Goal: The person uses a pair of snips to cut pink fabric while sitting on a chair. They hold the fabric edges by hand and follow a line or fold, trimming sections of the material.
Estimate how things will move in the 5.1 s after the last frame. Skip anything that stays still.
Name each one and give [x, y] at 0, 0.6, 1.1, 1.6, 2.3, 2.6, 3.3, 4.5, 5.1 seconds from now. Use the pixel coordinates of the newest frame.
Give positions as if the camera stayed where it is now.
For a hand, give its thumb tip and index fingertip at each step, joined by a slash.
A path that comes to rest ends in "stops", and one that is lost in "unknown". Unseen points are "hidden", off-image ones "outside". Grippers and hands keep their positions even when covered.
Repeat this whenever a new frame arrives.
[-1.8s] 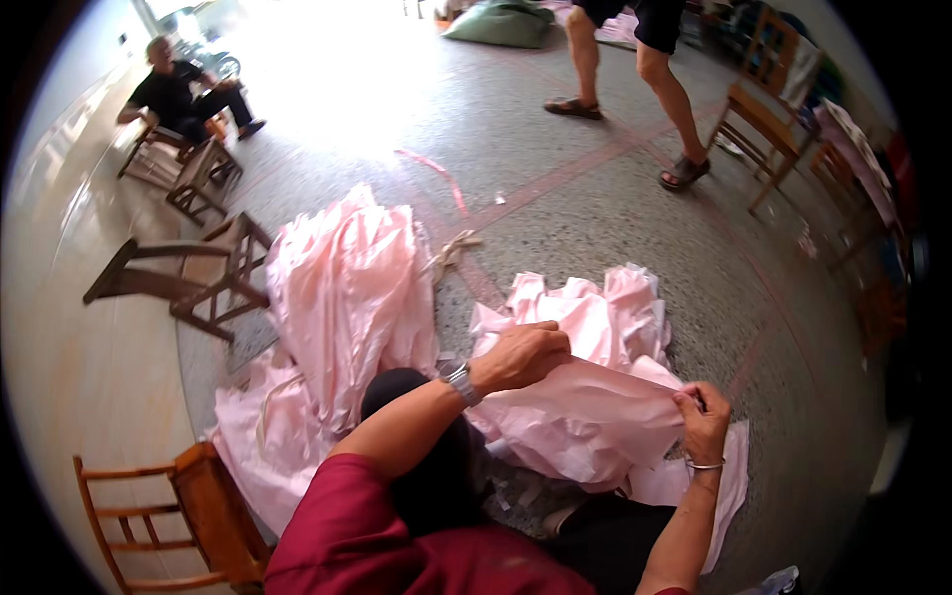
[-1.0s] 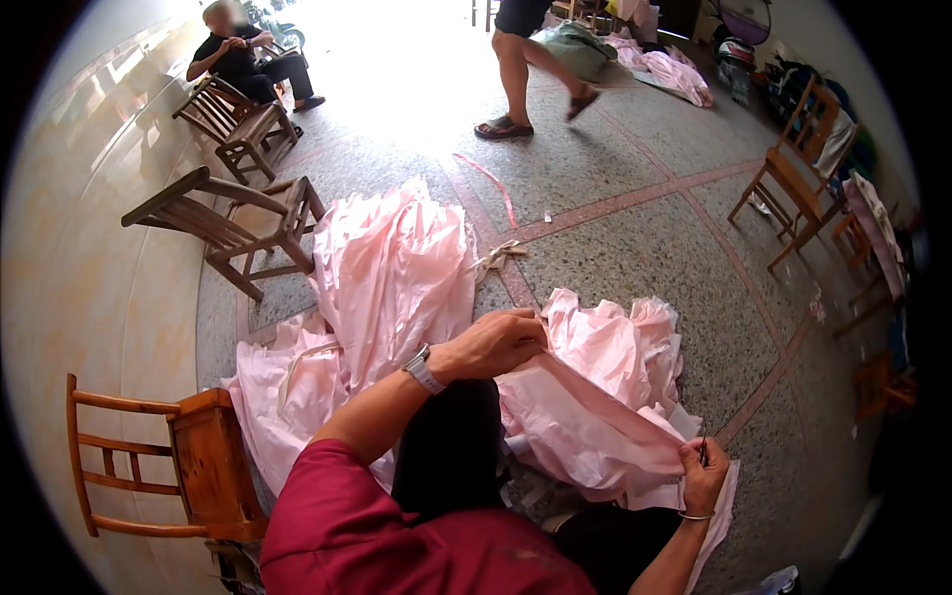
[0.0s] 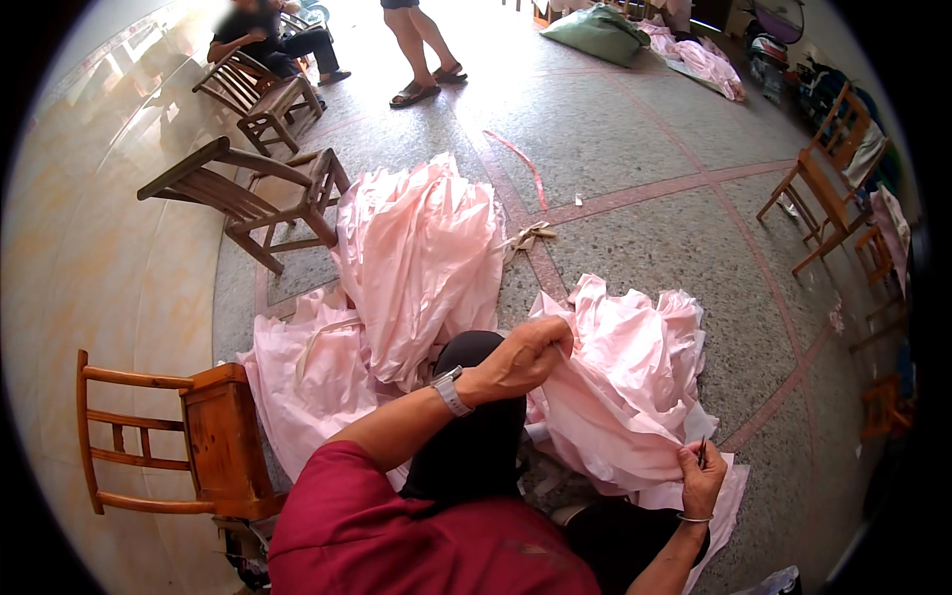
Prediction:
small metal thread snips: [702, 454] [703, 452] [702, 456] [704, 458] [697, 455] [660, 446] [675, 448] [712, 403] [714, 404]
pink fabric garment: [607, 419] [616, 423] [617, 426] [626, 430] [620, 430] [620, 401] [630, 440] [646, 395] [661, 409]
left hand: [550, 349]/[564, 350] [584, 377]/[581, 373] [587, 370]/[593, 364] [607, 391]/[607, 379] [622, 400]/[617, 401] [632, 432]/[626, 431] [646, 419]/[643, 420] [646, 333]/[639, 336] [658, 367]/[654, 379]
right hand: [681, 449]/[684, 457] [683, 448]/[685, 457] [683, 451]/[685, 459] [684, 452]/[687, 460] [678, 452]/[680, 461] [641, 445]/[651, 424] [659, 443]/[660, 446] [698, 403]/[695, 413] [701, 405]/[697, 412]

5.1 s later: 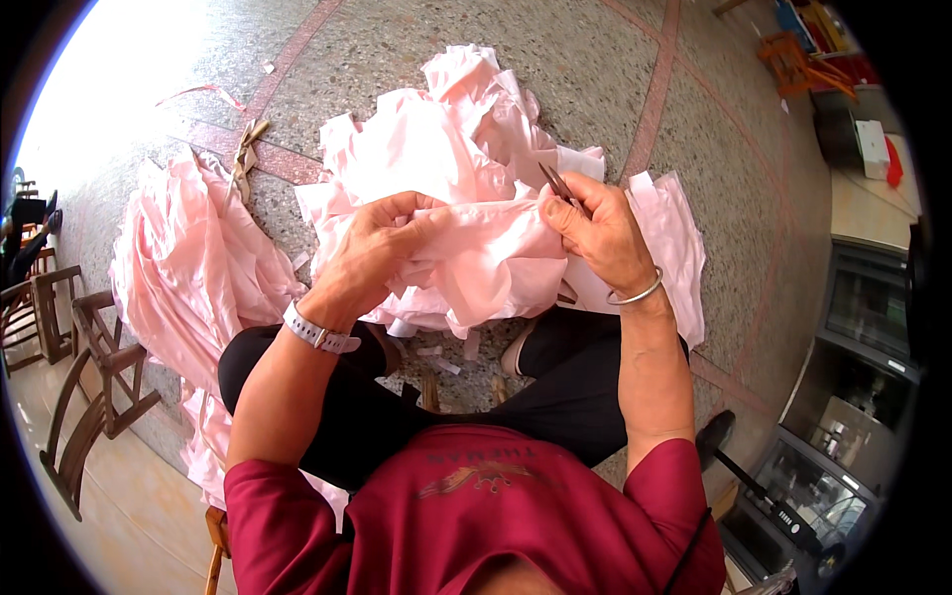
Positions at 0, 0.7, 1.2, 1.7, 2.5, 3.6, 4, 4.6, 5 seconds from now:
small metal thread snips: [564, 190] [505, 228] [492, 230] [485, 229] [504, 204] [493, 236] [485, 237] [465, 243] [499, 197]
pink fabric garment: [483, 253] [463, 254] [452, 255] [452, 262] [464, 258] [456, 260] [450, 267] [441, 275] [462, 262]
left hand: [434, 201]/[447, 214] [443, 214]/[456, 227] [443, 218]/[458, 235] [443, 222]/[458, 244] [447, 232]/[457, 244] [444, 225]/[470, 238] [446, 223]/[467, 236] [450, 244]/[452, 250] [448, 248]/[458, 244]
right hand: [543, 205]/[544, 216] [494, 240]/[496, 259] [485, 246]/[491, 265] [481, 245]/[490, 266] [484, 223]/[477, 215] [491, 248]/[496, 272] [486, 241]/[479, 268] [472, 260]/[469, 287] [491, 218]/[478, 193]

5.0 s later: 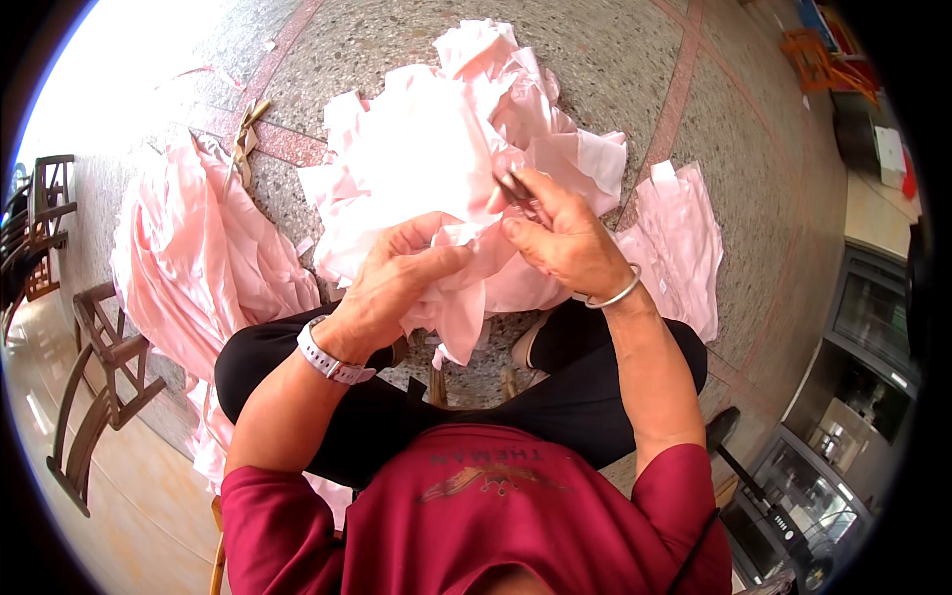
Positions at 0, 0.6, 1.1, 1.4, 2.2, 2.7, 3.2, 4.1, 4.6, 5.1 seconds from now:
small metal thread snips: [519, 193] [552, 182] [503, 243] [501, 244] [489, 238] [562, 187] [508, 234] [518, 224] [516, 212] [548, 333]
pink fabric garment: [476, 265] [489, 250] [463, 265] [461, 267] [460, 279] [477, 267] [474, 281] [478, 280] [482, 268] [476, 255]
left hand: [461, 249]/[472, 245] [460, 226]/[472, 244] [449, 227]/[471, 239] [454, 233]/[477, 246] [468, 245]/[481, 249] [471, 246]/[479, 252] [483, 251]/[493, 251] [481, 254]/[492, 260] [482, 264]/[491, 274] [459, 245]/[471, 240]
right hand: [509, 217]/[496, 188] [532, 210]/[527, 194] [502, 256]/[490, 268] [502, 261]/[506, 280] [491, 249]/[488, 280] [537, 216]/[534, 210] [486, 242]/[496, 226] [495, 238]/[503, 222] [516, 222]/[520, 206] [534, 365]/[534, 362]

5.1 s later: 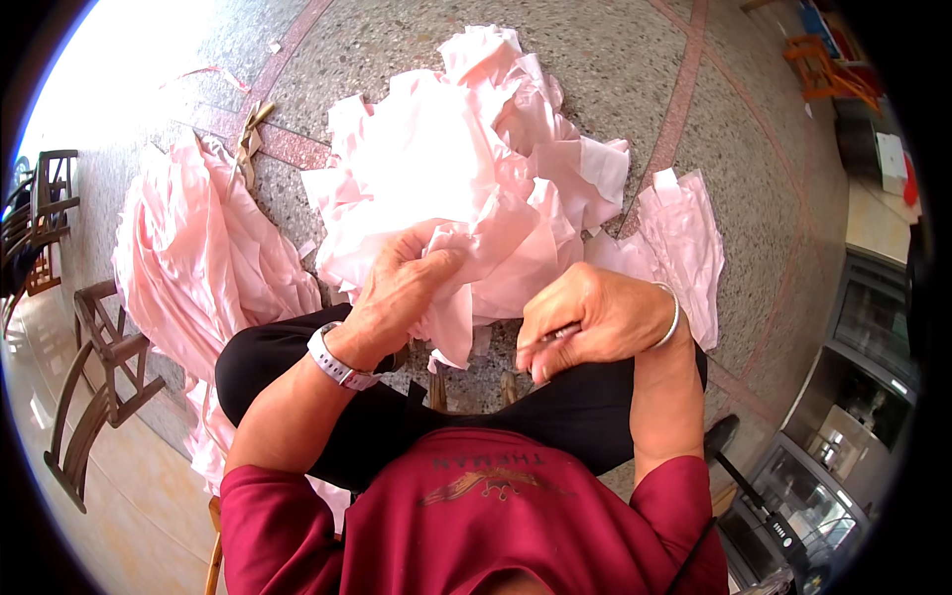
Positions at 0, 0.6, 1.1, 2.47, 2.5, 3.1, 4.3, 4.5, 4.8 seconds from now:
small metal thread snips: [550, 339] [528, 217] [531, 213] [515, 243] stops
left hand: [462, 250]/[474, 245] [463, 234]/[473, 239] [471, 222]/[483, 233] [462, 223]/[475, 232] [461, 223]/[475, 232] [463, 227]/[475, 234] [457, 223]/[473, 231] stops
right hand: [536, 371]/[536, 368] [511, 235]/[504, 222] [510, 224]/[512, 216] [511, 255]/[508, 268] [510, 256]/[508, 268] [507, 255]/[511, 269] [505, 255]/[507, 268] [507, 256]/[501, 265] [508, 263]/[502, 262]

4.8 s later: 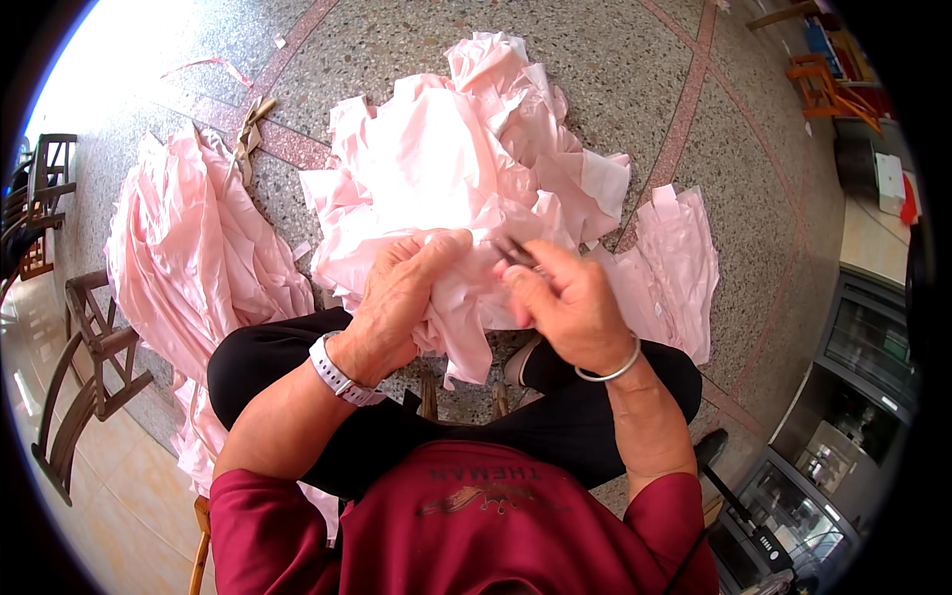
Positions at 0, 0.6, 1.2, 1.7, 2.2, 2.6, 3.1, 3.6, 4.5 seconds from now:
small metal thread snips: [518, 256] [544, 233] [545, 233] [551, 215] [532, 274] [532, 274] [531, 272] [527, 267] [538, 256]
pink fabric garment: [466, 283] [491, 289] [493, 289] [499, 288] [480, 298] [482, 297] [481, 295] [482, 297] [491, 298]
left hand: [460, 234]/[475, 246] [468, 258]/[482, 275] [477, 267]/[493, 276] [485, 264]/[493, 272] [483, 250]/[493, 261] [483, 252]/[493, 263] [481, 255]/[494, 263] [480, 259]/[491, 270] [498, 269]/[503, 267]
right hand: [510, 278]/[503, 275] [522, 256]/[517, 229] [527, 255]/[521, 234] [536, 247]/[530, 227] [532, 286]/[518, 284] [533, 286]/[520, 286] [531, 284]/[534, 300] [523, 281]/[520, 294] [514, 258]/[528, 258]

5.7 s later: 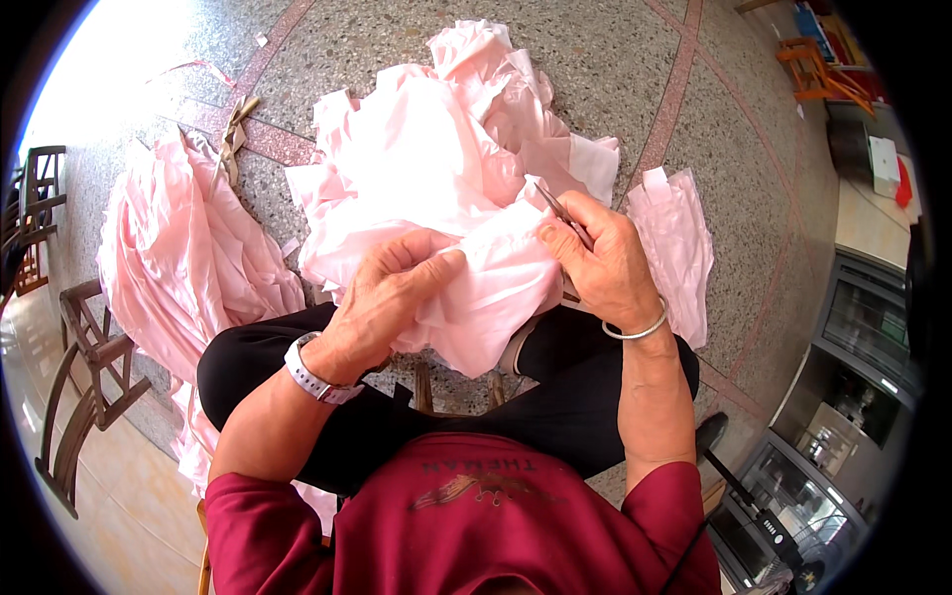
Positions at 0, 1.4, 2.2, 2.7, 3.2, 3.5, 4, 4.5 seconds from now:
small metal thread snips: [564, 214] [498, 258] [478, 254] [511, 246] [507, 235] [518, 228] [500, 255] [498, 256]
pink fabric garment: [491, 275] [455, 281] [443, 291] [449, 253] [460, 273] [472, 273] [454, 273] [454, 274]
left hand: [462, 254]/[464, 273] [447, 236]/[467, 249] [456, 252]/[465, 263] [465, 277]/[468, 281] [441, 230]/[450, 241] [456, 241]/[463, 257] [443, 231]/[460, 242] [443, 234]/[460, 248]
right hand: [541, 230]/[550, 227] [495, 272]/[489, 282] [476, 273]/[494, 295] [507, 264]/[491, 251] [493, 255]/[499, 252] [503, 247]/[509, 243] [500, 268]/[501, 290] [497, 268]/[488, 280]

